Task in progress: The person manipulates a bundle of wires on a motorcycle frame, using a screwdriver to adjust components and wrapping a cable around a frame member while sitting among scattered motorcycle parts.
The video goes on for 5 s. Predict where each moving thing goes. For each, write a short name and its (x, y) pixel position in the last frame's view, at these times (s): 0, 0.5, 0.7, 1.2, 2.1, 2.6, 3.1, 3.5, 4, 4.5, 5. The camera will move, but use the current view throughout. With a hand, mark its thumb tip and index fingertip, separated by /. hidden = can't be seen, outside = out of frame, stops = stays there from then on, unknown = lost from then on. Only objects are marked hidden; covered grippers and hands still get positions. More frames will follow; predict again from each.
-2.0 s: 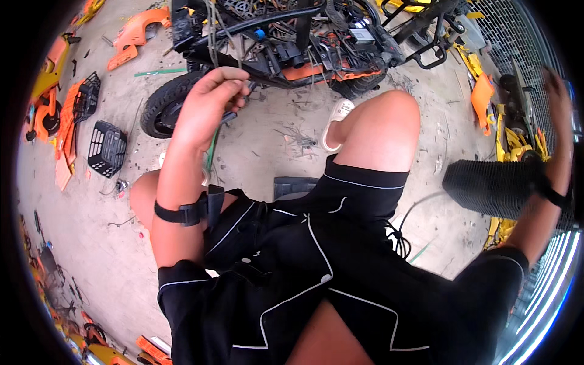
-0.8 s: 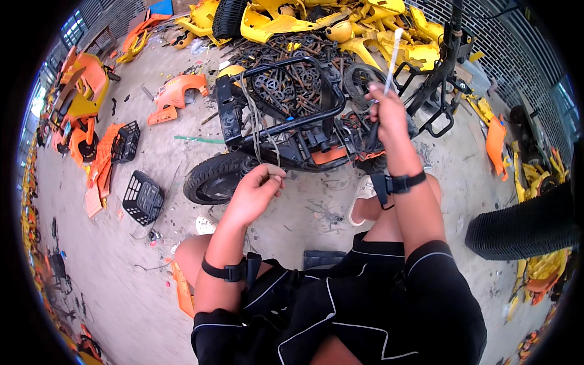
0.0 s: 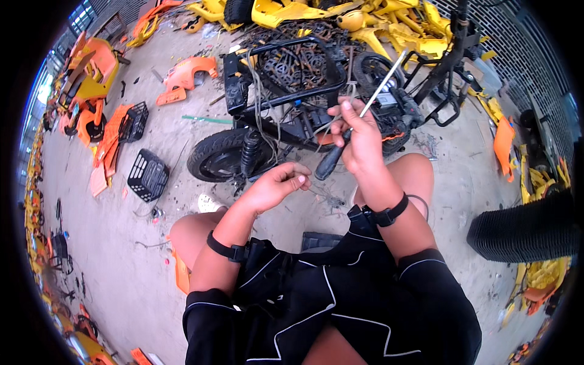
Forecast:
long black-handled screwdriver: (360, 115) (350, 129) (345, 124) (386, 127) (313, 121) (278, 143) (325, 107) (343, 97) (369, 100) (402, 104) (413, 99)
loose grey cable: (336, 121) (322, 148) (311, 150) (297, 146) (270, 206) (270, 155) (253, 139) (255, 140) (258, 140) (259, 134) (256, 130)
left hand: (304, 179)/(309, 174) (270, 147)/(289, 147) (261, 156)/(266, 154) (178, 175)/(183, 172) (253, 148)/(263, 144) (272, 139)/(280, 136) (257, 132)/(261, 127) (257, 133)/(258, 127) (256, 136)/(258, 132) (257, 131)/(257, 124) (254, 127)/(254, 118)
right hand: (347, 103)/(340, 102) (338, 118)/(330, 119) (333, 119)/(328, 122) (381, 110)/(376, 111) (305, 139)/(297, 146) (276, 159)/(276, 171) (321, 112)/(308, 107) (336, 108)/(329, 97) (367, 96)/(376, 75) (396, 95)/(388, 88) (419, 96)/(409, 85)

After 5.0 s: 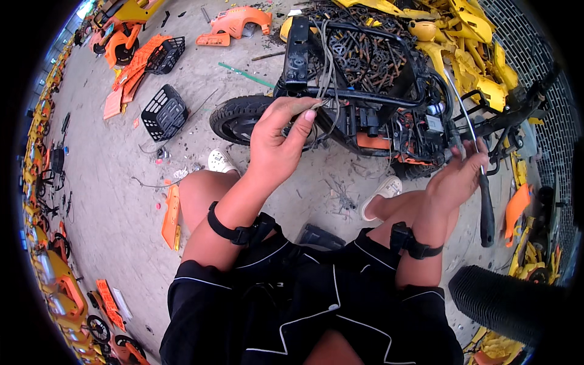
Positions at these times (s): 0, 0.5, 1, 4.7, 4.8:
long black-handled screwdriver: (478, 155) (508, 101) (462, 47) (377, 29) (377, 27)
loose grey cable: (312, 119) (298, 91) (291, 68) (300, 80) (300, 81)
left hand: (312, 116)/(315, 104) (293, 98)/(294, 86) (284, 75)/(286, 67) (293, 85)/(294, 76) (293, 86)/(294, 79)
right hand: (487, 158)/(479, 139) (518, 91)/(507, 53) (528, 37)/outside (446, 5)/outside (449, 8)/outside

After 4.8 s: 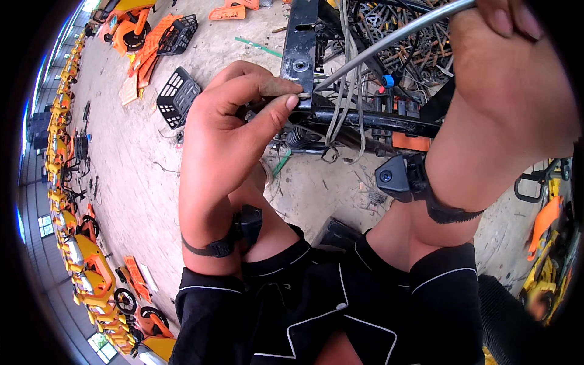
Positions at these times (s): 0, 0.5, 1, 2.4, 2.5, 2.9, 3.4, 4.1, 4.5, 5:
long black-handled screwdriver: (443, 13) (449, 12) (452, 15) (442, 16) (435, 6) (425, 6) (427, 2) (454, 15) stops

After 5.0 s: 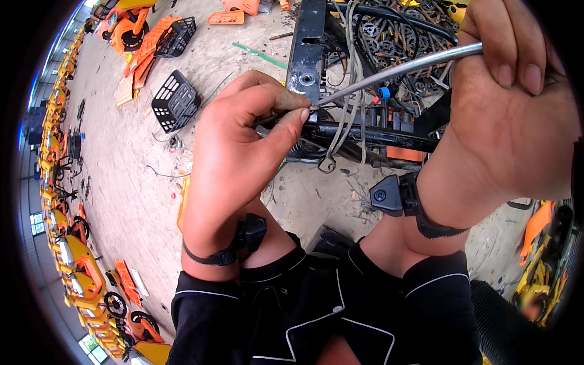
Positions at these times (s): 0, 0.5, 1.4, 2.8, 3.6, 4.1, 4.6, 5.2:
long black-handled screwdriver: (464, 51) (440, 22) outside (273, 66) hidden hidden hidden hidden
left hand: (299, 118)/(299, 106) (297, 118)/(297, 107) (298, 117)/(297, 110) (302, 112)/(290, 98) (303, 115)/(294, 109) stops

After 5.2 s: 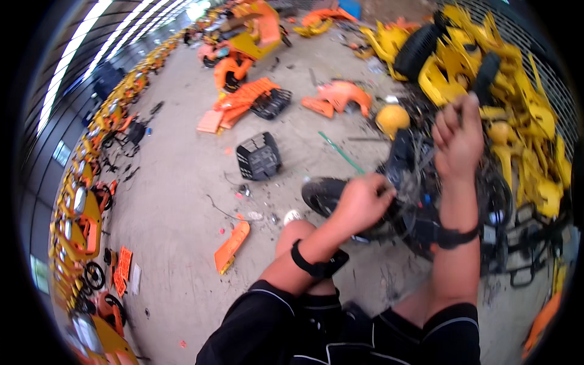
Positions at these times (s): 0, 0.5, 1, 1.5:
long black-handled screwdriver: (474, 102) (449, 147) (485, 173) (471, 176)
right hand: (473, 97)/(458, 108) (490, 112)/(468, 120) (521, 174)/(497, 162) (521, 181)/(494, 161)

